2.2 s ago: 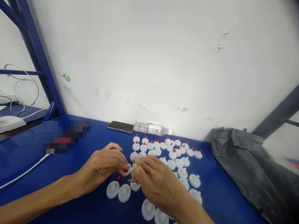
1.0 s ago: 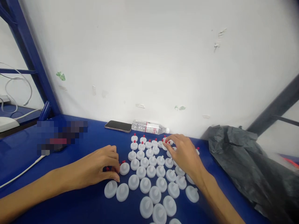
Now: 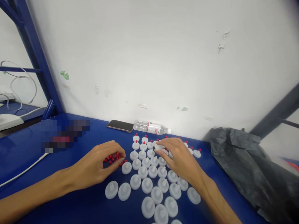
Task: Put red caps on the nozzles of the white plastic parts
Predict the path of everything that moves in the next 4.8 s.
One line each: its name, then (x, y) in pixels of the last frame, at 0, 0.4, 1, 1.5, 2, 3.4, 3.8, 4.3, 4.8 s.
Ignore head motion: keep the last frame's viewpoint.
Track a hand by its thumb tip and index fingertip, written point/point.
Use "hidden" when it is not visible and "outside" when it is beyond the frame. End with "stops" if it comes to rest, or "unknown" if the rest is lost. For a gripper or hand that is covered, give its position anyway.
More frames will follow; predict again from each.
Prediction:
white plastic nozzle part: (159, 148) (144, 154) (138, 165) (136, 166) (134, 167) (157, 149) (157, 145) hidden hidden
white plastic nozzle part: (150, 153) (150, 153) (150, 153) (150, 153) (150, 153) (150, 153) (150, 153) (151, 151) (140, 162)
small red cap: hidden (126, 159) (130, 163) (127, 163) hidden (158, 144) hidden hidden hidden
left hand: (123, 161)/(123, 161) (126, 158)/(126, 159) (128, 165)/(129, 164) (125, 166)/(128, 167) (122, 165)/(124, 175) (123, 166)/(121, 166) (124, 163)/(120, 164) (123, 160)/(125, 156) (127, 163)/(129, 157)
right hand: (159, 151)/(156, 146) (149, 161)/(138, 160) (138, 170)/(133, 169) (132, 172)/(131, 168) (132, 173)/(127, 178) (160, 148)/(158, 148) (160, 148)/(156, 147) (153, 157)/(148, 149) (144, 166)/(135, 164)

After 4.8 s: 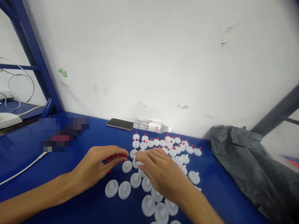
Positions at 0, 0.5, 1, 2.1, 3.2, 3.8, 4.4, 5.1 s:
white plastic nozzle part: (140, 161) (137, 164) (131, 164) (157, 143) hidden hidden hidden hidden
small red cap: (126, 156) (126, 160) (124, 161) (152, 139) hidden hidden hidden hidden
left hand: (126, 161)/(129, 156) (127, 165)/(130, 159) (124, 164)/(128, 166) (125, 160)/(128, 158) (124, 163)/(125, 159) (121, 164)/(117, 164) (125, 156)/(124, 155) (129, 175)/(133, 163)
right hand: (145, 165)/(135, 162) (138, 170)/(129, 161) (142, 169)/(130, 172) (159, 149)/(152, 143) (153, 158)/(147, 150) (154, 155)/(149, 155) (153, 153)/(147, 152) (133, 170)/(128, 172)

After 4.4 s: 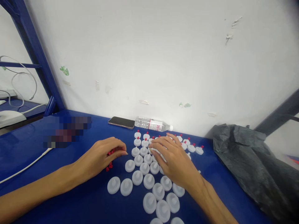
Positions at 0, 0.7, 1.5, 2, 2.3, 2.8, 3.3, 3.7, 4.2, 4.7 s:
white plastic nozzle part: (144, 151) (144, 151) (144, 151) (143, 151) (138, 145) (124, 154) (127, 160) (126, 164) (144, 144) (144, 148)
small red cap: (126, 153) hidden hidden hidden (143, 141) (133, 155) (136, 160) (142, 150) (148, 141) (146, 142)
left hand: (127, 153)/(126, 152) (132, 172)/(135, 160) (127, 154)/(132, 153) (126, 154)/(131, 153) (128, 159)/(132, 141) (127, 165)/(128, 147) (127, 170)/(128, 156) (127, 174)/(129, 161) (120, 149)/(118, 154) (116, 170)/(102, 174)
right hand: (155, 151)/(150, 150) (135, 167)/(131, 169) (147, 148)/(145, 147) (146, 147)/(144, 148) (145, 145)/(142, 145) (137, 157)/(132, 156) (137, 160)/(134, 165) (137, 163)/(133, 173) (151, 145)/(148, 142) (149, 149)/(145, 146)

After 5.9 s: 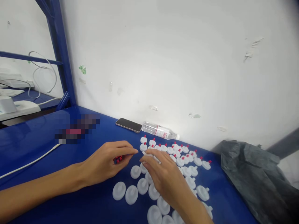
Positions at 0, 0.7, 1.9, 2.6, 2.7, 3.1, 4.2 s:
white plastic nozzle part: (145, 154) (143, 162) (137, 151) (139, 155) stops
white plastic nozzle part: (135, 172) (135, 172) (135, 172) (135, 172) (135, 172) (135, 172) (141, 166)
small red cap: (137, 152) (136, 159) (132, 149) (139, 151) stops
left hand: (132, 157)/(141, 154) (135, 162)/(143, 157) (134, 150)/(137, 148) (133, 157)/(132, 158) (132, 160)/(130, 159) (130, 159)/(129, 159) (140, 165)/(141, 164)
right hand: (149, 163)/(141, 160) (150, 169)/(143, 167) (164, 154)/(160, 152) (161, 158)/(155, 159) (160, 159)/(155, 160) (158, 161)/(153, 162) (151, 166)/(148, 162)

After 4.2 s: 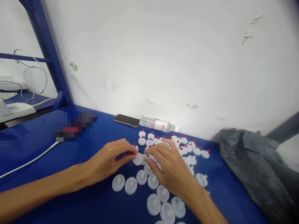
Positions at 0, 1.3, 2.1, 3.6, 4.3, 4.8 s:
white plastic nozzle part: (138, 159) (141, 162) (132, 161) stops
small red cap: (135, 154) (131, 161) (129, 157) (133, 158) stops
left hand: (136, 158)/(137, 157) (132, 160)/(132, 172) (132, 161)/(139, 159) (122, 164)/(119, 166) (128, 158)/(128, 155) (133, 157)/(133, 153)
right hand: (147, 158)/(144, 154) (138, 169)/(140, 163) (146, 166)/(142, 163) (147, 163)/(145, 160) (150, 160)/(146, 160) (149, 162)/(142, 155)

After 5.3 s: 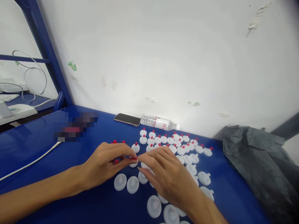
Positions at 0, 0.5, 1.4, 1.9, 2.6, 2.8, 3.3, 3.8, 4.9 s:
white plastic nozzle part: (145, 164) (145, 163) (146, 159) (144, 158) stops
small red cap: (135, 158) (135, 156) (139, 156) (141, 154) (144, 151) (144, 151) (144, 151) (144, 151) hidden
small red cap: hidden hidden hidden hidden (125, 147) (126, 148) (129, 150) (132, 152) hidden
left hand: (136, 163)/(135, 160) (136, 161)/(138, 157) (127, 158)/(124, 161) (120, 165)/(109, 170) (121, 154)/(115, 159) (123, 150)/(118, 157) (126, 152)/(122, 159) (129, 155)/(133, 158) (130, 160)/(144, 154)
right hand: (144, 167)/(138, 158) (143, 166)/(139, 155) (150, 164)/(138, 162) (155, 166)/(141, 152) (160, 154)/(160, 152) (157, 156)/(157, 155) (155, 155)/(154, 155) (156, 154)/(153, 154) (145, 165)/(147, 157)

